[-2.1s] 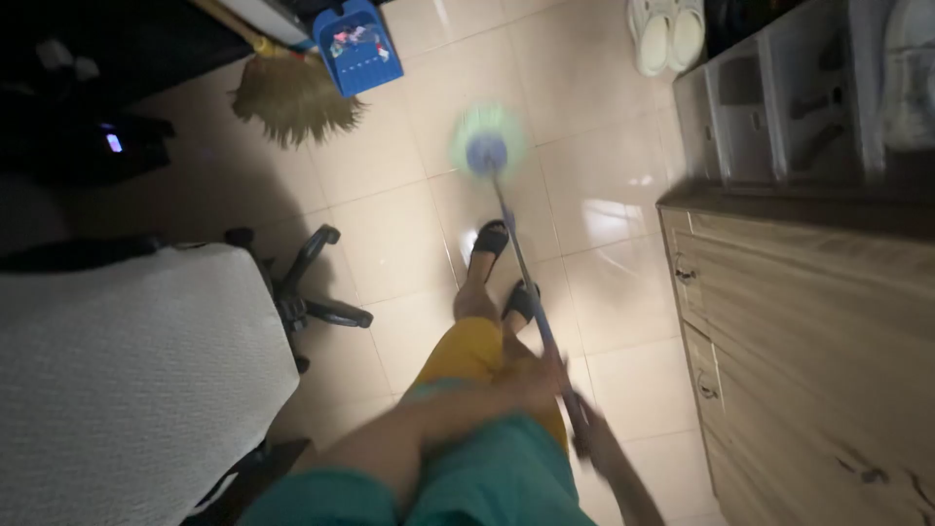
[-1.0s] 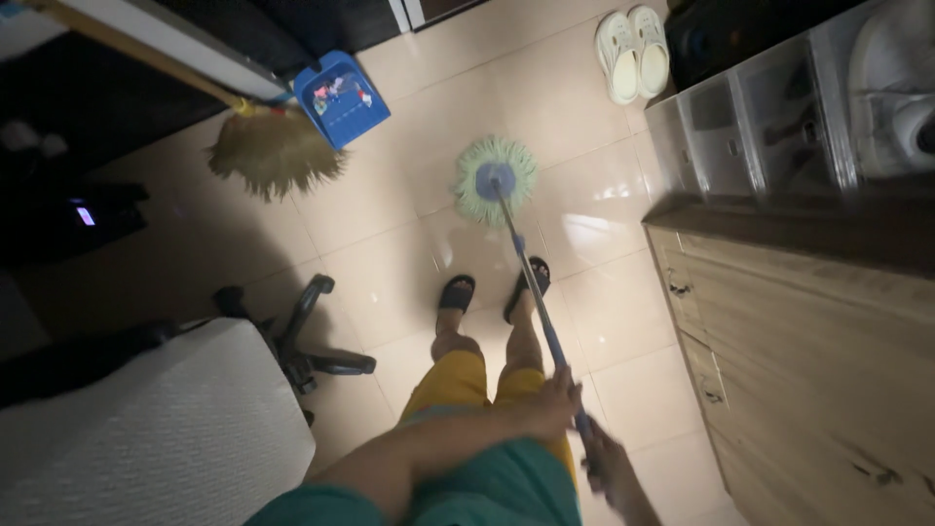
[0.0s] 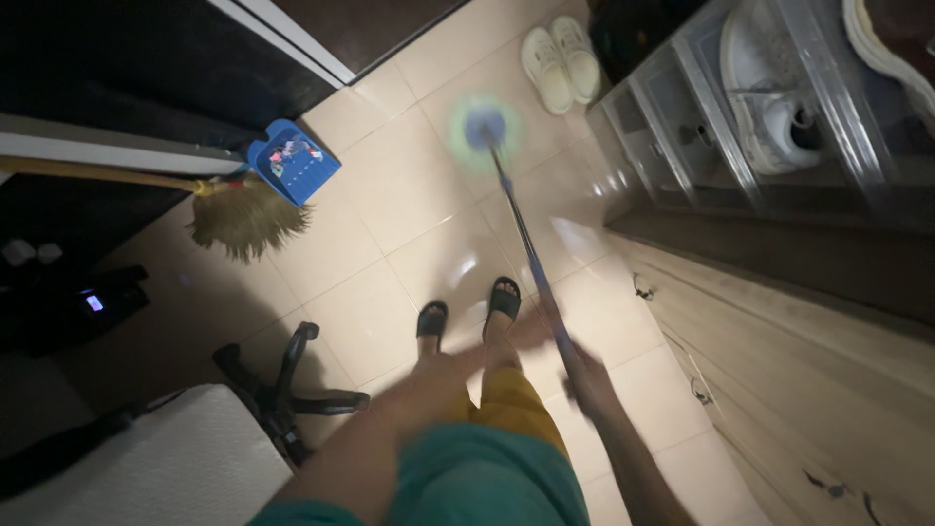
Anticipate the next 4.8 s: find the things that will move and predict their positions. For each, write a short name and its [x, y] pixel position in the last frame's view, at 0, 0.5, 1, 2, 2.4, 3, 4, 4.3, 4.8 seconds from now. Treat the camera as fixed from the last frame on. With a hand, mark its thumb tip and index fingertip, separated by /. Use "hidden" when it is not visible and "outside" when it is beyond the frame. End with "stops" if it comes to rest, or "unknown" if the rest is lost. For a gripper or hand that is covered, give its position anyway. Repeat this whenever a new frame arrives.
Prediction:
spin mop with green head: [508, 190] [555, 227] [574, 236] [384, 196] [315, 154] [258, 136] [207, 130] [192, 128] [262, 135]
left hand: [557, 357]/[570, 323] [598, 399]/[606, 372] [596, 406]/[598, 381] [389, 288]/[381, 263] [226, 197]/[225, 181] [57, 101]/[53, 106] outside [69, 99]/[91, 105] [353, 216]/[369, 219]
right hand: [566, 346]/[562, 344] [614, 408]/[601, 396] [617, 420]/[598, 410] [387, 278]/[385, 291] [213, 178]/[203, 194] outside [161, 110]/[190, 98] [226, 133]/[254, 124] [411, 248]/[419, 231]

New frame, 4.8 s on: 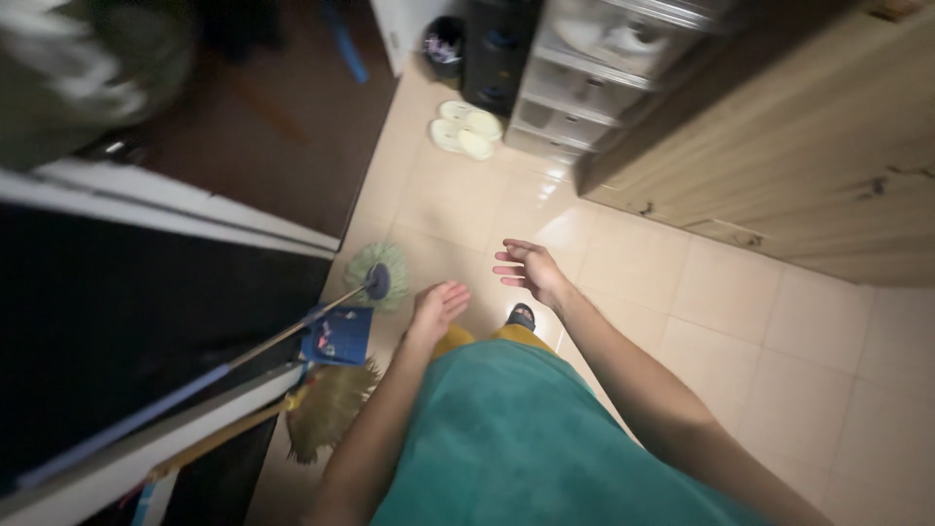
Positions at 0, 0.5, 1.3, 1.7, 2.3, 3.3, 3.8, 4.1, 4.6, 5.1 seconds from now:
black shoe tree: hidden hidden hidden hidden [599, 100] [574, 119] [585, 147] [594, 140] [577, 134] [576, 158]
clear plastic shoe box door: [581, 88] [581, 88] [581, 88] [580, 90] [568, 138] [569, 129] stops
left hand: [446, 285]/[454, 283] [517, 221]/[527, 228] [541, 154]/[544, 155] [529, 159]/[531, 161] [522, 184]/[525, 187] [517, 187]/[522, 189] [570, 146]/[574, 152] [589, 138]/[594, 139] [586, 151]/[594, 121] [574, 158]/[576, 170]
right hand: [513, 248]/[504, 243] [591, 211]/[579, 206] [594, 110]/[590, 106] [601, 96]/[592, 96] [572, 167]/[559, 170] [581, 134]/[582, 134] [590, 183]/[595, 180] [587, 183]/[594, 187] [611, 171]/[596, 169] [588, 147]/[620, 123]

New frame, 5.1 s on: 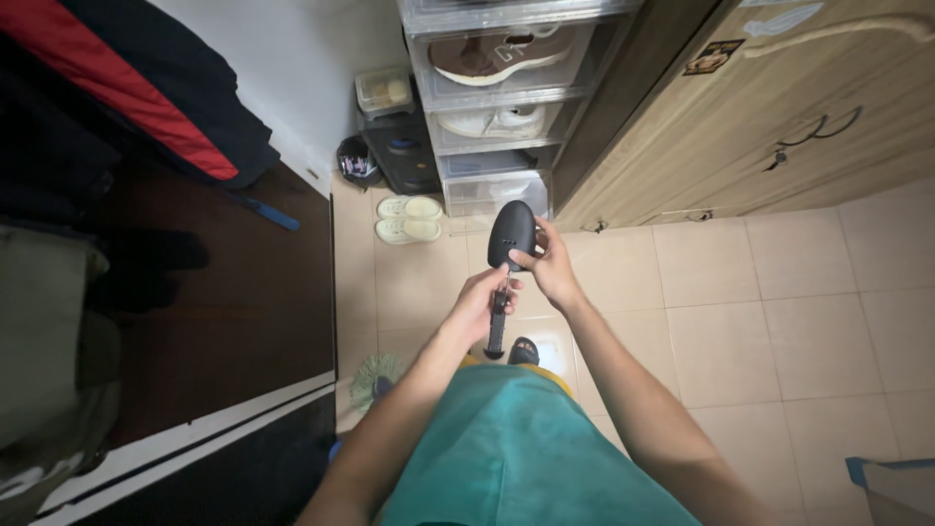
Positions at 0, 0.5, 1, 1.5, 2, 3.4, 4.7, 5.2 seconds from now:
black shoe tree: [505, 269] [503, 265] [501, 265] [474, 224] [496, 199] [476, 162] [493, 160] [493, 160]
left hand: [504, 269]/[511, 275] [496, 257]/[505, 267] [495, 264]/[502, 271] [481, 234]/[486, 239] [493, 215]/[496, 220] [487, 222]/[490, 219] [508, 246]/[514, 246] [513, 223]/[517, 224]
right hand: [512, 253]/[531, 217] [516, 265]/[519, 254] [507, 269]/[504, 272] [494, 246]/[490, 239] [527, 217]/[510, 223] [493, 159]/[497, 165] [535, 152]/[539, 148] [541, 249]/[540, 249]

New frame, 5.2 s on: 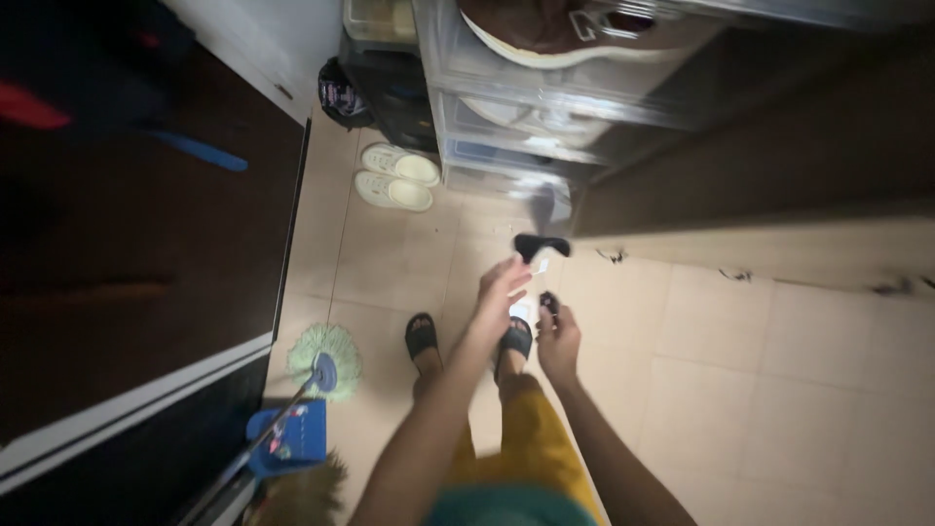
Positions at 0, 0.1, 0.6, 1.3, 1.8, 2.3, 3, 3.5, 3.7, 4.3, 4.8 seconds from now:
black shoe tree: [544, 266] [526, 302] [498, 369] [512, 387] [526, 385] [540, 381] [537, 293] [554, 178] [551, 169] hidden hidden
left hand: [516, 262]/[521, 261] [506, 271]/[512, 269] [470, 334]/[459, 305] [484, 359]/[480, 332] [499, 363]/[492, 336] [499, 346]/[492, 322] [508, 269]/[502, 246] [505, 300]/[509, 293] [498, 330]/[504, 324] [479, 332]/[486, 327] [476, 329]/[483, 323]
right hand: [543, 308]/[542, 305] [534, 346]/[534, 336] [543, 409]/[515, 397] [532, 409]/[520, 357] [550, 429]/[537, 359] [588, 434]/[569, 359] [565, 325]/[548, 287] [573, 204]/[567, 172] [562, 172]/[561, 148] [570, 114]/[572, 100] [535, 151]/[538, 140]

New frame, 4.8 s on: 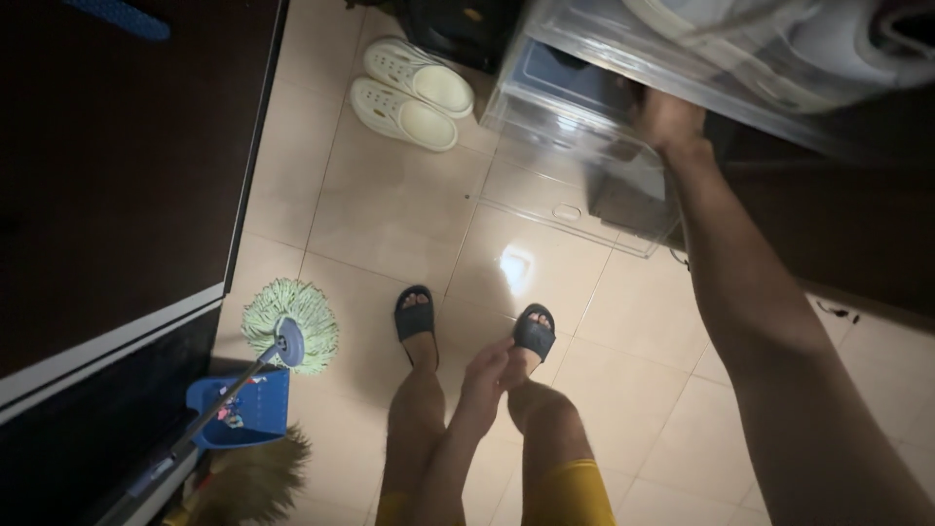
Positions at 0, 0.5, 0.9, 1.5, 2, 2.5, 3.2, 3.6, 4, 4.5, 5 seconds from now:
clear plastic shoe box door: [576, 178] [576, 178] [599, 197] [632, 129] [623, 111] stops
clear plastic shoe box door: hidden hidden hidden hidden [584, 149] [584, 149] [584, 149] [584, 149] [584, 149] [584, 149] [571, 186]
left hand: [500, 353]/[509, 341] [491, 215]/[475, 203] [500, 204]/[493, 193] [497, 284]/[513, 268] [443, 506]/[458, 475] [488, 443]/[501, 432] [514, 523]/[524, 499] [520, 515]/[527, 497] [538, 414]/[543, 396] [501, 310]/[510, 301] [491, 303]/[500, 296]
right hand: [642, 96]/[651, 76] [643, 122]/[660, 96] [645, 285]/[636, 273] [784, 180]/[745, 170] outside/[727, 525] outside outside outside [622, 420]/[608, 388] [611, 169]/[602, 158] [583, 210]/[571, 198]

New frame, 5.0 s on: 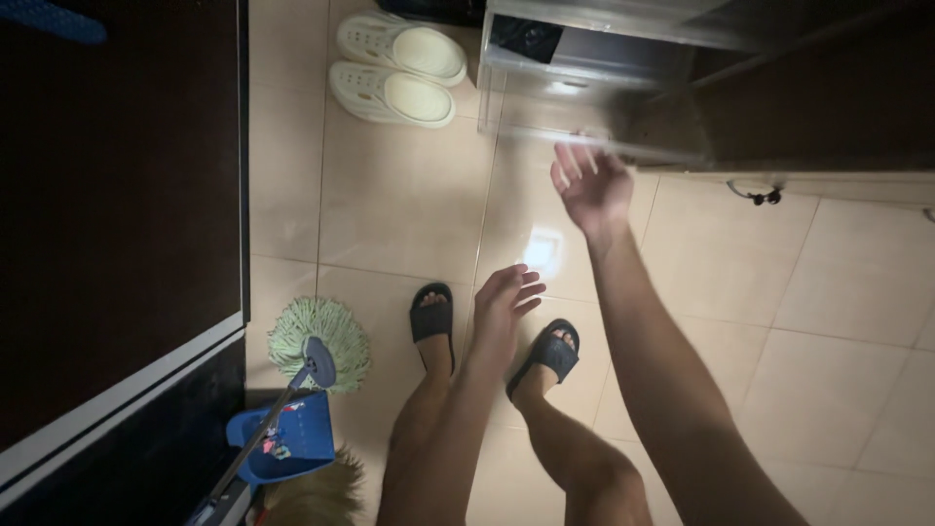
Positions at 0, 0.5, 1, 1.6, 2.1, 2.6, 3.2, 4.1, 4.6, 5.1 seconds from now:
clear plastic shoe box door: [587, 117] [572, 130] stops
roll of black trash bags: [526, 38] [526, 38] [527, 54] [589, 164] hidden hidden hidden hidden hidden hidden
left hand: [517, 276]/[526, 267] [514, 268]/[522, 259] [507, 227]/[518, 221] [518, 278]/[520, 269] unknown
right hand: [606, 147]/[589, 136] [572, 183]/[553, 184] [536, 13]/[539, 8] [596, 177]/[591, 182] unknown

